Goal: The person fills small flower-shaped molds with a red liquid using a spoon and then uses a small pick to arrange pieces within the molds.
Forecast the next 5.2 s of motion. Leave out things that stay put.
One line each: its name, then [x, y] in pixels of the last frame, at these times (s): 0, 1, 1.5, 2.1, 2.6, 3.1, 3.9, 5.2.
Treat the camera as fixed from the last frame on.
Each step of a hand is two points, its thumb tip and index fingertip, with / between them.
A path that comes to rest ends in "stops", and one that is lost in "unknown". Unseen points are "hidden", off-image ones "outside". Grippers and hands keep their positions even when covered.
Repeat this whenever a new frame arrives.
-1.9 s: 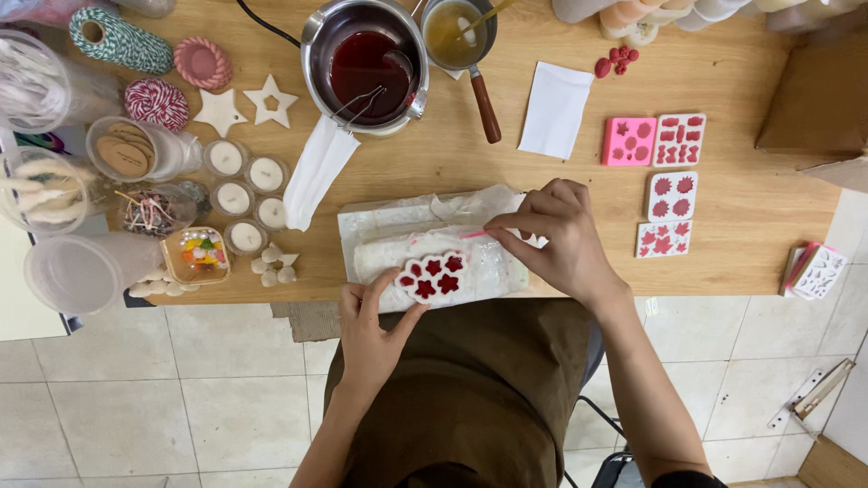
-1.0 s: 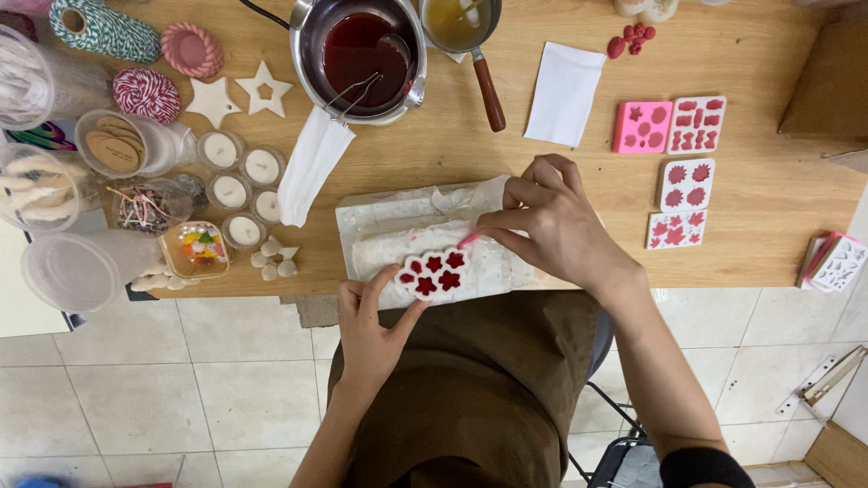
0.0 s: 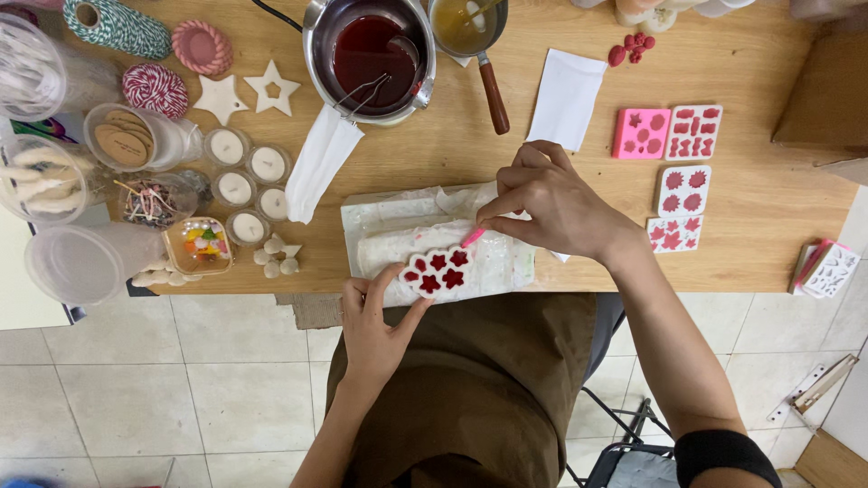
white flower-shaped mold with red filling: [438, 271] [437, 267] [439, 268] [435, 265] [433, 266] [432, 263] [427, 260] [439, 251]
pink plastic pick: [473, 236] [474, 231] [475, 233] [476, 231] [533, 153] [424, 64] [452, 80] [570, 122]
left hand: [428, 302]/[397, 268] [429, 299]/[398, 264] [429, 299]/[400, 265] [428, 299]/[399, 264] [427, 294]/[398, 262] [424, 290]/[395, 256] [420, 284]/[392, 253] [425, 282]/[387, 250]
right hand: [488, 230]/[483, 223] [491, 224]/[485, 215] [488, 226]/[480, 217] [494, 226]/[485, 216] [551, 171]/[542, 154] [444, 85]/[439, 67] [467, 108]/[459, 92] [483, 236]/[490, 191]

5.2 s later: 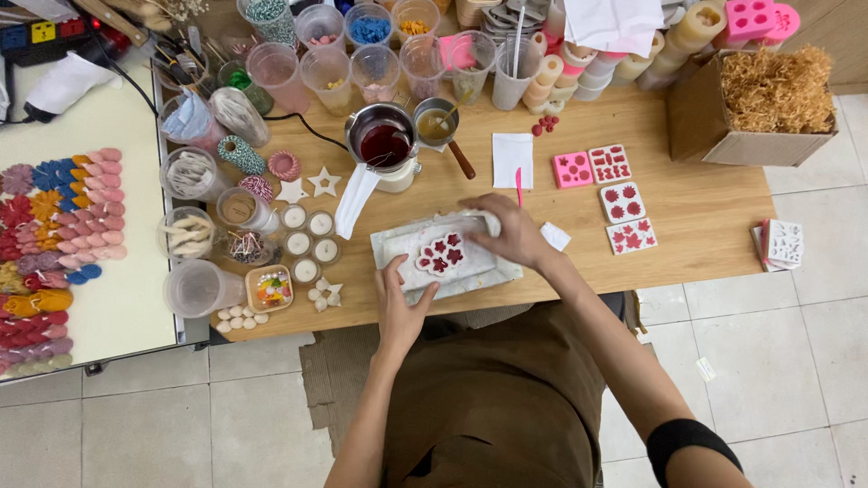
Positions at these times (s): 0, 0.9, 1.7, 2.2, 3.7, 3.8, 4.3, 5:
white flower-shaped mold with red filling: [441, 253] [449, 256] [560, 251] [621, 276] [635, 257] stops
empty white rectangular silicone mold: [784, 241] [784, 241] [784, 241] [784, 241] [784, 241] [784, 241] [781, 231] [770, 217]
left hand: [435, 284]/[404, 256] [414, 299]/[392, 280] [408, 303]/[385, 283] [403, 317]/[381, 292] [399, 328]/[371, 291] [399, 330]/[371, 294] [374, 327]/[340, 292] [390, 320]/[352, 294]
right hand: [470, 241]/[466, 205] [460, 278]/[446, 240] [557, 273]/[562, 236] [616, 296]/[625, 267] [635, 274]/[666, 247] [636, 274]/[664, 246] [734, 251]/[788, 254] [765, 215]/[756, 227]

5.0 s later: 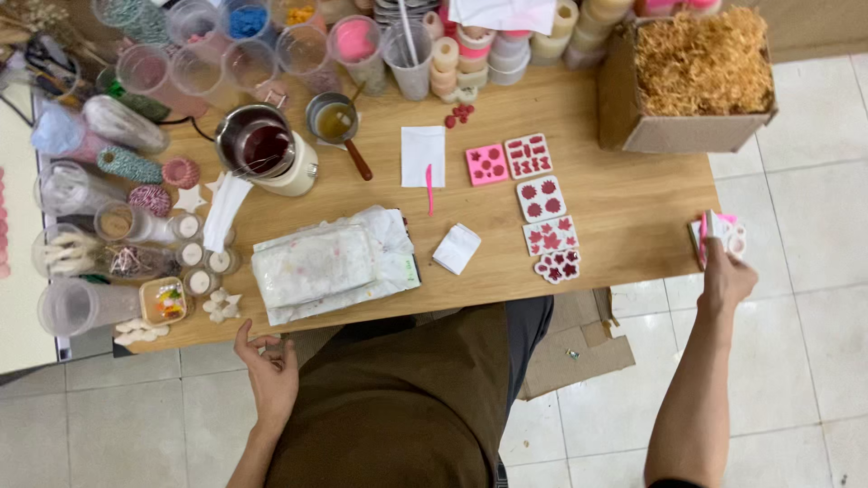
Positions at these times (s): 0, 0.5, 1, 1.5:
empty white rectangular silicone mold: [713, 236] [355, 281] [311, 275] [311, 275]
small folded white tissue: [456, 248] [456, 248] [456, 248] [492, 256]
left hand: [288, 347]/[244, 323] [252, 332]/[218, 318] [219, 312]/[196, 299] [267, 177]/[258, 170]
right hand: [711, 233]/[708, 242] [371, 308]/[371, 266] [397, 248]/[407, 221] [491, 258]/[511, 248]

